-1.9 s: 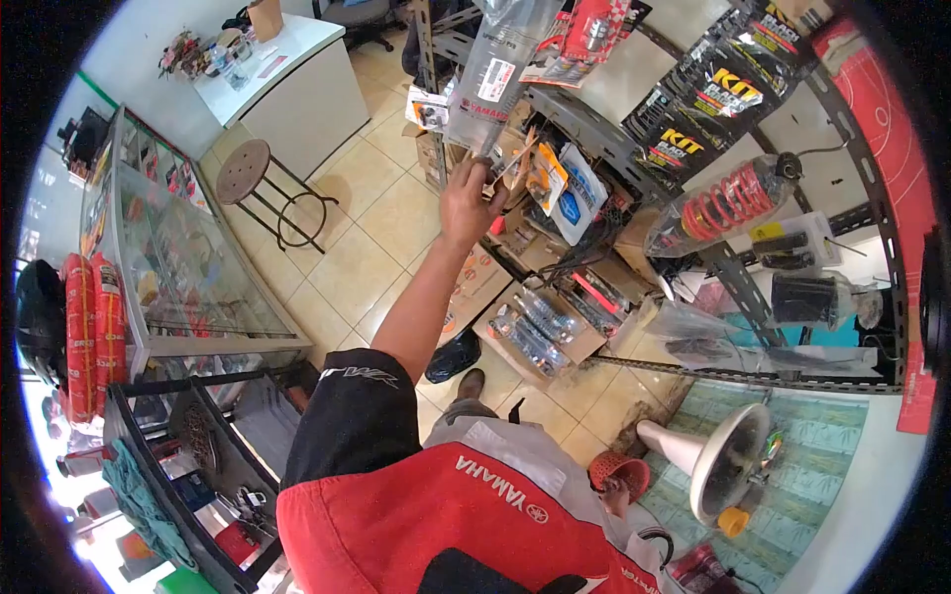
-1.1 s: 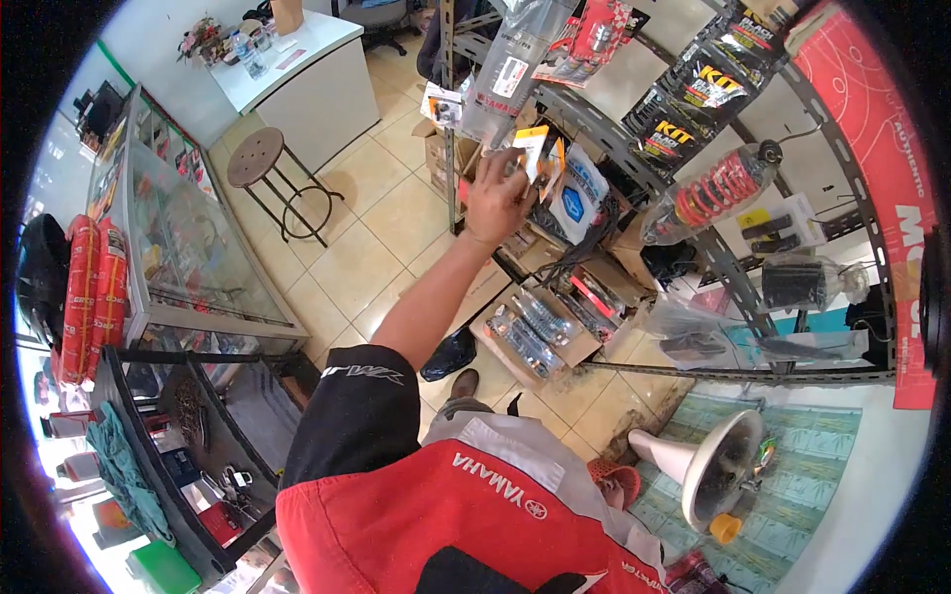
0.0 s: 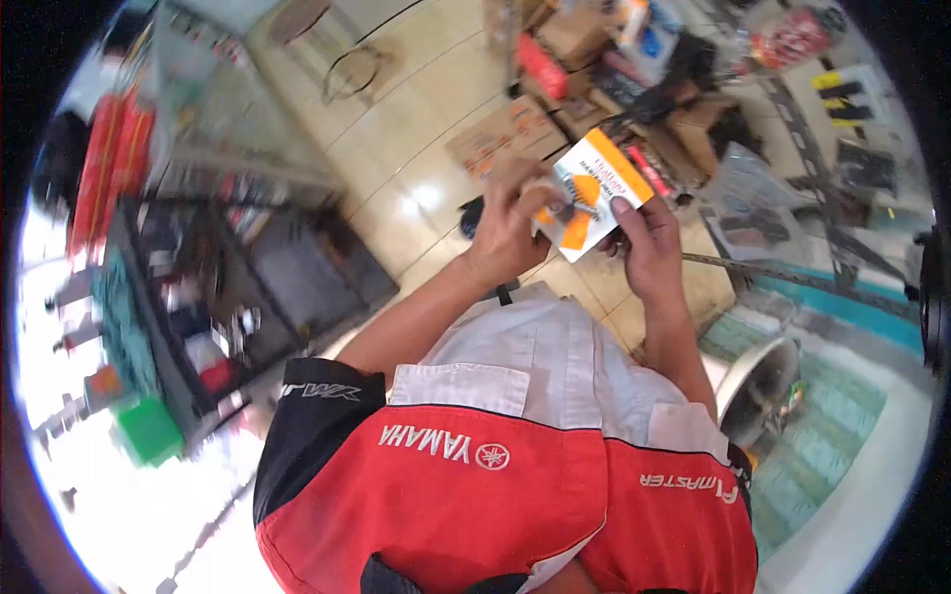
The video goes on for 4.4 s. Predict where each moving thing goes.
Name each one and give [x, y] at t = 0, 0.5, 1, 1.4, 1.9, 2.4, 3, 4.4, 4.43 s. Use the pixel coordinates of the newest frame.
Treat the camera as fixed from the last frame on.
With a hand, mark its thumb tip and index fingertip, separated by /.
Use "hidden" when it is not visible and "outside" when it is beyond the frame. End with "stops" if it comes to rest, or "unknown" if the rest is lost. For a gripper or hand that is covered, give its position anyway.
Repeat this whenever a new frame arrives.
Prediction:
orange and white blister pack: [590, 195] [311, 515] [233, 522] [183, 474] [131, 376] [102, 287] [86, 198] [80, 187] [80, 189]
left hand: [553, 218]/[558, 193] [309, 526]/[313, 516] [239, 530]/[240, 522] [185, 481]/[188, 474] [128, 380]/[130, 375] [100, 283]/[103, 281] [84, 196]/[86, 197] stops
right hand: [617, 200]/[604, 199] [319, 512]/[318, 504] [229, 515]/[233, 512] [181, 467]/[184, 464] [134, 380]/[136, 376] [101, 287]/[104, 285] [86, 200]/[88, 197] [82, 180]/[83, 180] [82, 182]/[82, 182]

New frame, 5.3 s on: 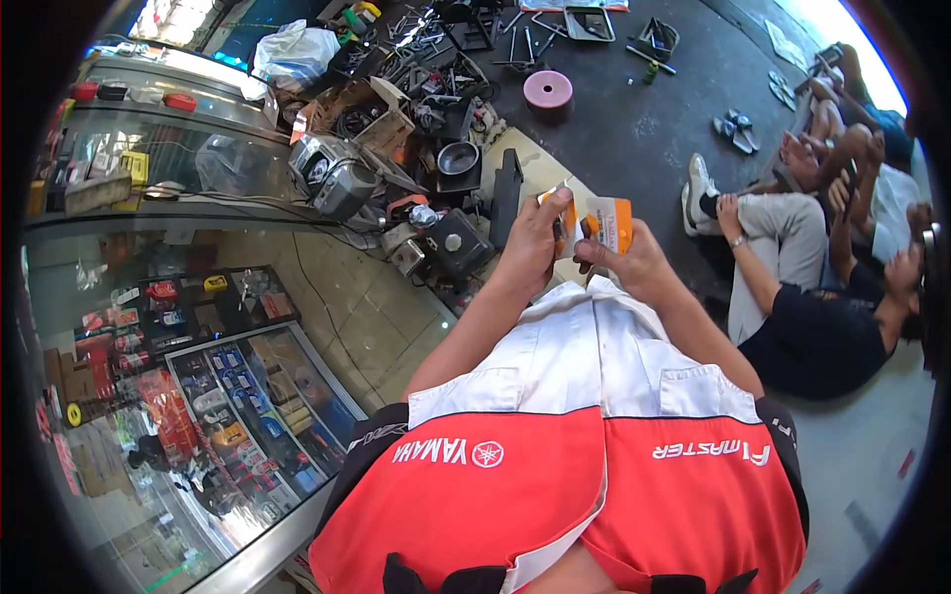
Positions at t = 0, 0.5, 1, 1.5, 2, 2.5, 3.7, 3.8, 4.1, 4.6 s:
orange and white blister pack: [565, 223] outside outside outside hidden hidden hidden hidden hidden hidden
orange and white cardboard header strip: [611, 224] outside outside outside [675, 14] stops
left hand: [557, 189]/[567, 199] outside outside outside unknown
right hand: [580, 246]/[580, 240] outside outside outside unknown

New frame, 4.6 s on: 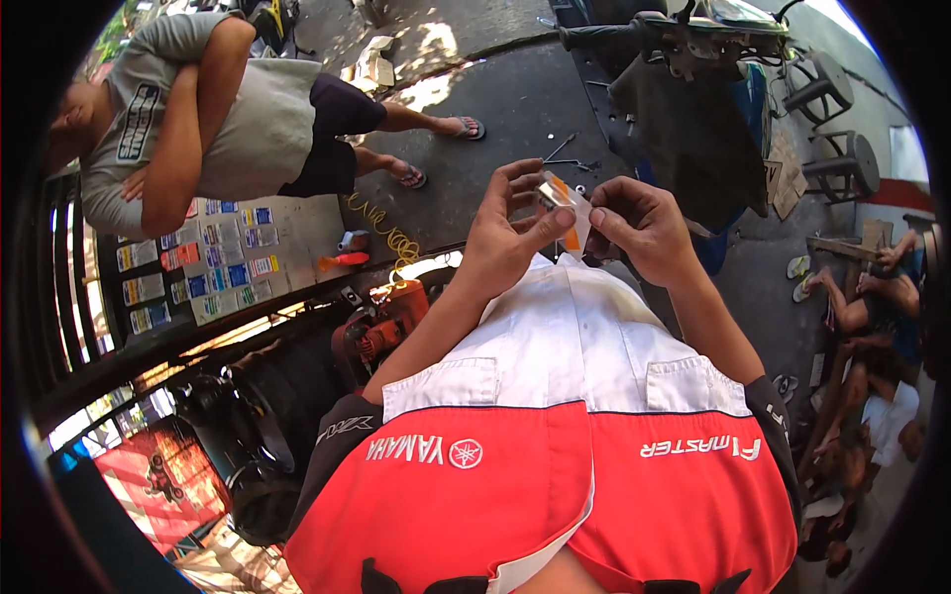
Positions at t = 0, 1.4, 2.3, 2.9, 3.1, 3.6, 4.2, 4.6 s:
orange and white blister pack: [565, 208] [668, 358] [563, 359] [577, 312] [548, 293] [541, 278] [550, 280] [549, 280]
left hand: [561, 206]/[540, 170] [672, 342]/[672, 339] [562, 367]/[596, 336] [544, 300]/[586, 276] [522, 294]/[557, 261] [514, 294]/[544, 264] [522, 285]/[553, 264] [521, 301]/[557, 268]
right hand: [594, 212]/[589, 210] [674, 370]/[670, 362] [556, 379]/[557, 367] [616, 343]/[610, 340] [583, 319]/[582, 314] [540, 296]/[545, 271] [535, 296]/[547, 273] [532, 293]/[548, 276]

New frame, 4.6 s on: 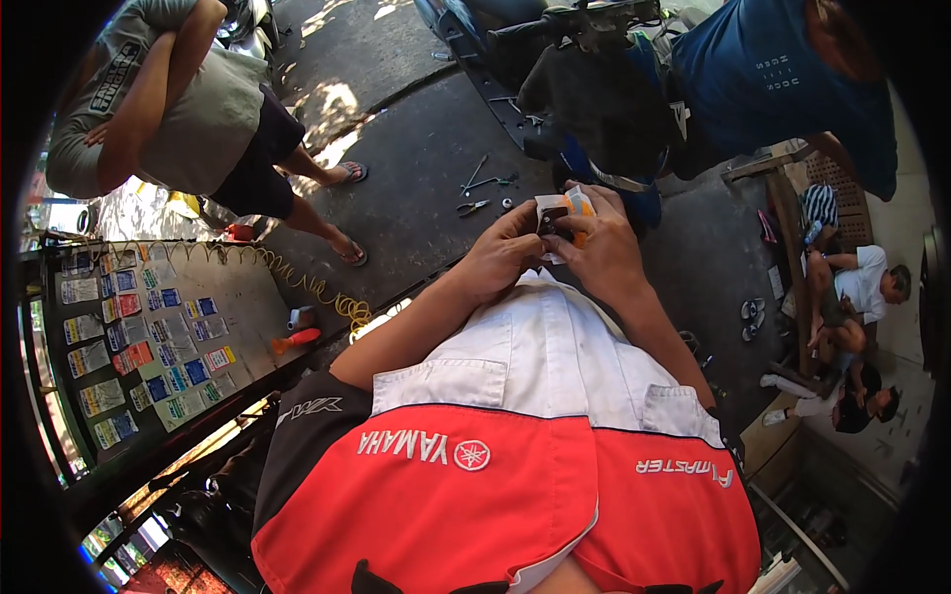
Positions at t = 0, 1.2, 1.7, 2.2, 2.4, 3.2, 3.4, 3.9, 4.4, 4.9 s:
orange and white blister pack: [563, 221] [561, 221] [546, 219] [540, 206] [538, 206] [535, 217] [530, 224] [481, 228] [476, 214] [476, 214]
small metal brake piston: hidden [555, 225] hidden hidden hidden hidden hidden [530, 293] [521, 268] [503, 244]
left hand: [547, 246]/[566, 208] [542, 236]/[557, 207] [535, 226]/[547, 202] [529, 203]/[528, 196] [526, 192]/[528, 195] [527, 209]/[531, 214] [517, 218]/[519, 223] [474, 226]/[472, 227] [483, 244]/[484, 246] [494, 232]/[502, 235]
right hand: [550, 241]/[558, 221] [580, 210]/[565, 201] [610, 216]/[595, 238] [558, 220]/[561, 232] [562, 222]/[557, 232] [532, 256]/[538, 251] [532, 247]/[536, 249] [534, 293]/[536, 297] [521, 268]/[520, 272] [516, 240]/[508, 243]

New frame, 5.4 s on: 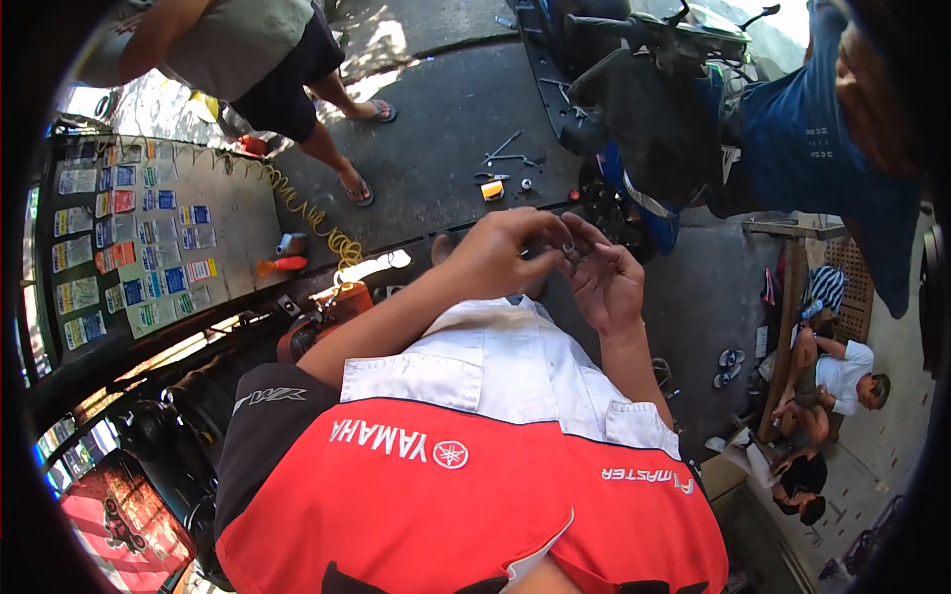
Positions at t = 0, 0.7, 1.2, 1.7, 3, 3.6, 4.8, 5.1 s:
small metal brake piston: [571, 252] [594, 238] [595, 238] [596, 238] [632, 289] [622, 236] stops
left hand: [546, 246]/[561, 237] [587, 239]/[589, 240] [549, 166]/[561, 174] [551, 164]/[547, 187] [604, 235]/[597, 244] [591, 207]/[592, 230] [632, 246]/[625, 246] [637, 246]/[629, 247]
right hand: [605, 244]/[570, 217] [625, 232]/[589, 222] [584, 239]/[576, 234] [608, 251]/[613, 251] [645, 306]/[642, 299] [643, 251]/[646, 246] [653, 265]/[663, 258] [650, 264]/[661, 256]

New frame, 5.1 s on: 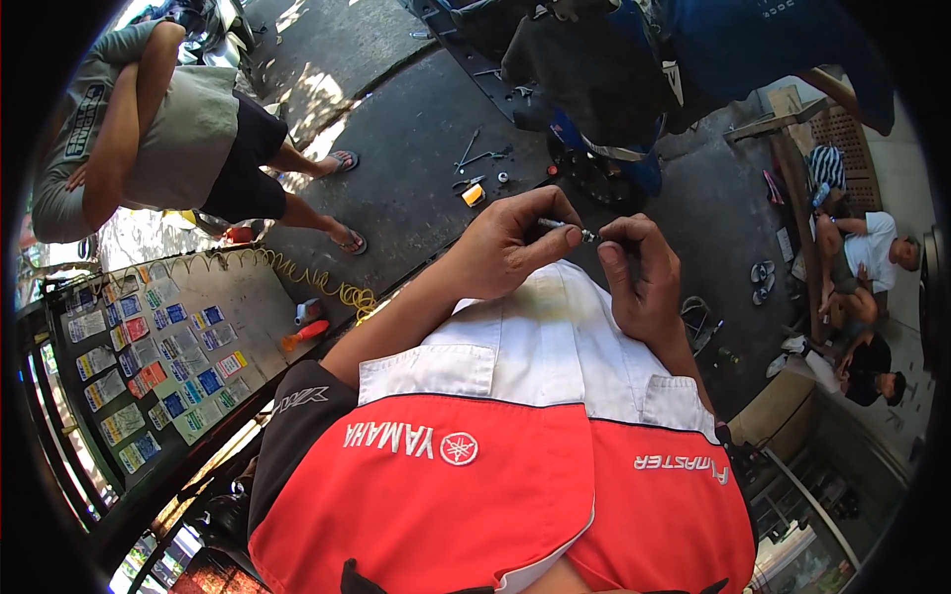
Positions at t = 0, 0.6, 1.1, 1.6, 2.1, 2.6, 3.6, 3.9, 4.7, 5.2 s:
small metal brake piston: [568, 229] [582, 249] [580, 242] [613, 204] [631, 187] [617, 212] [593, 534] [603, 550] [636, 588] [642, 591]
left hand: [578, 235]/[574, 238] [593, 255]/[584, 256] [587, 244]/[580, 254] [609, 200]/[624, 223] [625, 183]/[644, 194] [611, 204]/[609, 222] [591, 532]/[594, 525] [600, 549]/[604, 545] [636, 589]/[642, 586] [640, 592]/[644, 591]
right hand: [602, 246]/[611, 234] [597, 259]/[612, 250] [596, 254]/[612, 244] [665, 227]/[679, 212] [637, 225]/[651, 207] [584, 263]/[601, 257] [583, 543]/[585, 540] [594, 555]/[593, 556] [632, 591]/[630, 589] outside

